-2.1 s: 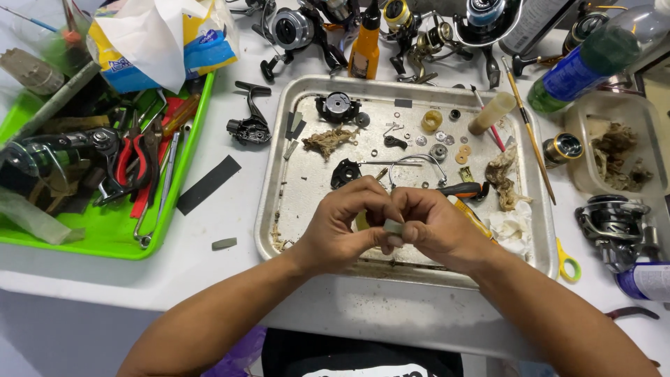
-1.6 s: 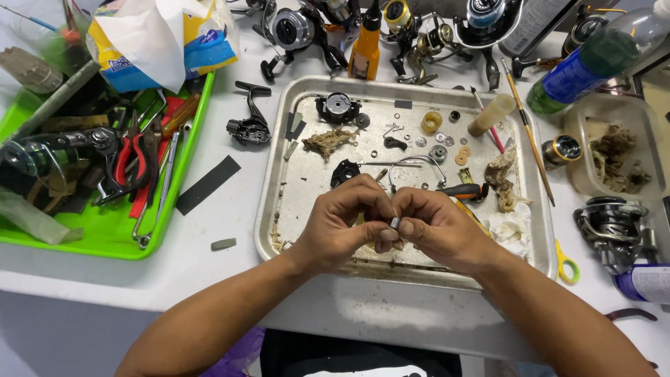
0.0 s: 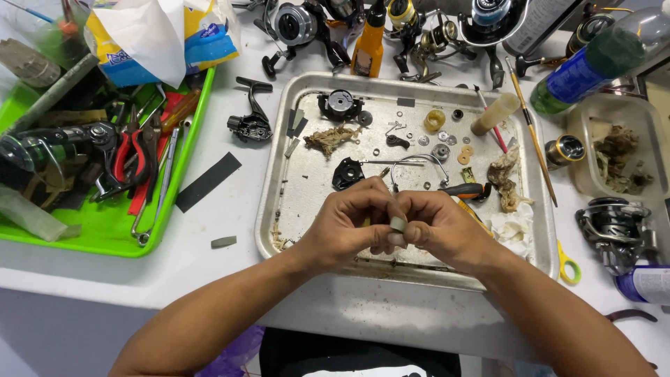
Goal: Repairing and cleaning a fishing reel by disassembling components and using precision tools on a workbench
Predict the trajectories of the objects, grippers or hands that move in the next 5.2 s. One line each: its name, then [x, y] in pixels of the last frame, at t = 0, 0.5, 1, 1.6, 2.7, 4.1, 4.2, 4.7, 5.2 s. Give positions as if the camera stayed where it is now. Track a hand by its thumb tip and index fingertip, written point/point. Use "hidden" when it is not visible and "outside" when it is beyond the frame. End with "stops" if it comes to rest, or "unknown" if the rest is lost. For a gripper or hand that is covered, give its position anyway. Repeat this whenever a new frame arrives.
small gray-green sandpaper strip: [398, 224] [396, 221] [395, 224] [396, 223] [394, 235] hidden hidden [412, 224] hidden
left hand: [404, 235]/[402, 221] [406, 237]/[408, 217] [403, 234]/[403, 218] [403, 236]/[403, 220] [405, 241]/[407, 227] [394, 227]/[393, 213] [393, 226]/[391, 211] [395, 228]/[399, 202] [395, 224]/[407, 204]
right hand: [399, 232]/[392, 232] [403, 225]/[394, 231] [401, 233]/[395, 231] [401, 231]/[396, 232] [393, 246]/[396, 241] [427, 211]/[419, 202] [428, 211]/[417, 204] [418, 221]/[412, 218] [398, 224]/[394, 224]

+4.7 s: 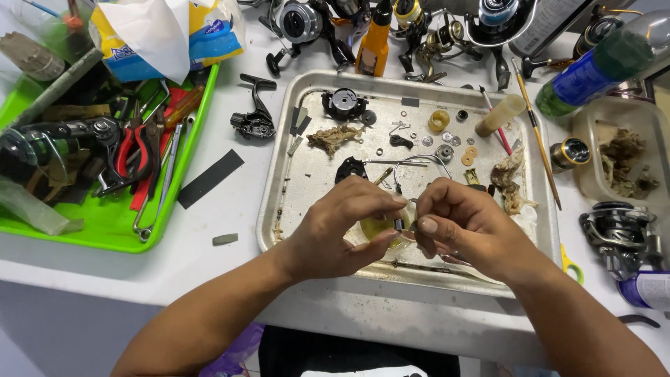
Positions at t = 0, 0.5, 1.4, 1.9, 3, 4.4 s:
small silver cylindrical bearing: [399, 224] [395, 227] [402, 233] hidden [406, 240] [404, 235]
left hand: [398, 229]/[402, 204] [398, 226]/[411, 206] [397, 235]/[399, 224] [409, 237]/[410, 232] [408, 251]/[403, 233] [402, 243]/[404, 225]
right hand: [421, 223]/[415, 219] [400, 225]/[397, 225] [402, 230]/[400, 232] [391, 242]/[401, 237] [411, 235]/[399, 235] [409, 235]/[405, 235]

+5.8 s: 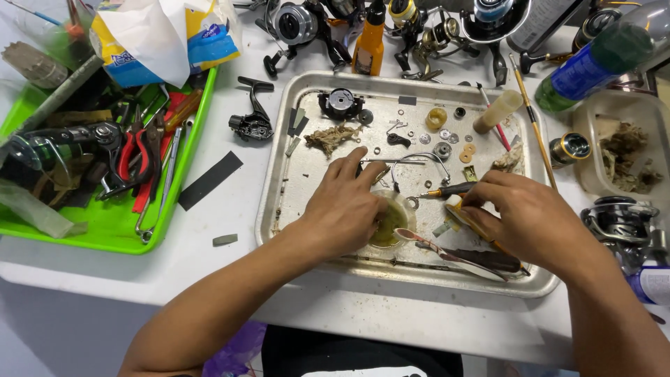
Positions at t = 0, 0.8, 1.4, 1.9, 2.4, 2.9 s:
small silver cylindrical bearing: hidden [372, 207] [373, 207] [376, 211] [385, 207] [391, 202]
left hand: [381, 222]/[395, 223] [384, 219]/[387, 205] [392, 215]/[395, 180] [365, 210]/[368, 204] [382, 216]/[387, 201] [384, 210]/[393, 201]
right hand: [465, 214]/[468, 203] [480, 196]/[477, 184] [406, 205]/[407, 201] [419, 203]/[418, 198] [418, 217]/[412, 210] [419, 214]/[409, 204]

